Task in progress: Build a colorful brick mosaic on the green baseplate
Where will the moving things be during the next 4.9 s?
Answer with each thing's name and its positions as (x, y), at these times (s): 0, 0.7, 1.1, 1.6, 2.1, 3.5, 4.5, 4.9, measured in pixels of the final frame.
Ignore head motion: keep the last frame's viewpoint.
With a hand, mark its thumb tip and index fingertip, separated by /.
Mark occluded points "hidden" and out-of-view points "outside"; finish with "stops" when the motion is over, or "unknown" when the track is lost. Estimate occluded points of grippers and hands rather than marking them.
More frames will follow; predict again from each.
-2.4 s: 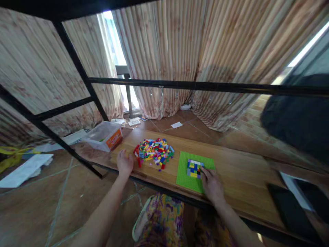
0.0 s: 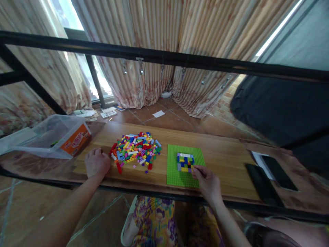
small purple brick: (192, 167) (191, 161) (190, 161) (190, 160) (188, 157) hidden hidden hidden
small lavender brick: hidden hidden hidden hidden hidden hidden (150, 164) (192, 166)
right hand: (193, 168)/(192, 168) (191, 160)/(191, 161) (190, 161)/(191, 160) (190, 159)/(192, 160) (189, 155)/(190, 155) (132, 151)/(131, 152) (153, 167)/(149, 166) (193, 167)/(192, 166)

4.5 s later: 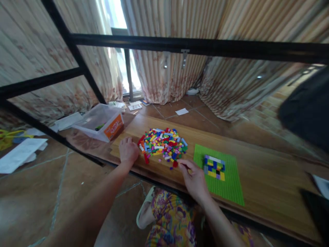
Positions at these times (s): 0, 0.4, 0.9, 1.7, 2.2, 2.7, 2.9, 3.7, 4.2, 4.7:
small lavender brick: (178, 161) (224, 173) (224, 164) (221, 165) (222, 165) (223, 165) (229, 165) hidden hidden hidden
right hand: (181, 164)/(176, 163) (225, 174)/(222, 173) (225, 166)/(222, 167) (223, 167)/(221, 167) (222, 166)/(220, 166) (221, 164)/(222, 165) (229, 166)/(228, 165) (217, 160)/(217, 160) (218, 141)/(213, 146) (202, 147)/(206, 146)

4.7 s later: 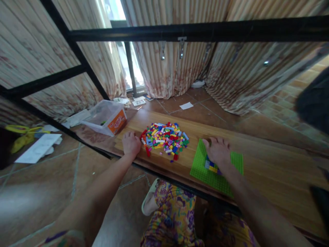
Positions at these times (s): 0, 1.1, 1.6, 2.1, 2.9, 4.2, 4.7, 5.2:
small pink brick: hidden hidden hidden hidden hidden (184, 152) (226, 174) (228, 167)
right hand: (203, 141)/(208, 139) (156, 149)/(155, 148) (158, 145)/(158, 144) (176, 150)/(172, 148) (161, 152)/(159, 153) (187, 153)/(187, 149) (229, 174)/(227, 173) (233, 166)/(229, 166)

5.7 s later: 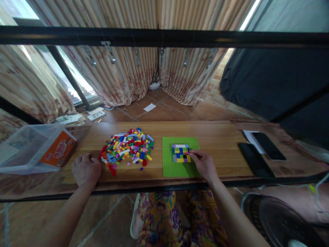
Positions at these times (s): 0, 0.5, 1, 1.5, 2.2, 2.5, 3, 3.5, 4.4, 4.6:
right hand: (190, 153)/(188, 153) (189, 152)/(189, 154) (189, 153)/(189, 156) (186, 155)/(183, 154) (189, 153)/(187, 154) (189, 153)/(188, 154) (194, 149)/(193, 151) (187, 151)/(190, 150) (194, 148)/(191, 152) (192, 152)/(190, 153)

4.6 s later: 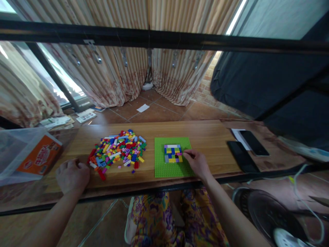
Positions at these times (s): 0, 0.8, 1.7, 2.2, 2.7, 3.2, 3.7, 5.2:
right hand: (183, 152)/(182, 153) (180, 154)/(179, 155) (179, 154)/(179, 156) (177, 152)/(179, 155) (183, 151)/(184, 153) (148, 169)/(149, 170) (117, 165)/(114, 166) (109, 158)/(109, 159)

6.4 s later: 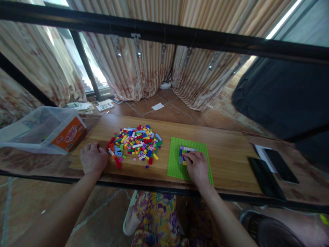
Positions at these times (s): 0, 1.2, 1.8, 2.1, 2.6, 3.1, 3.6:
right hand: (185, 156)/(183, 156) (186, 152)/(187, 149) (140, 170)/(137, 169) (134, 161)/(134, 161) (135, 161)/(135, 164) (141, 160)/(139, 162) (138, 153)/(137, 154)

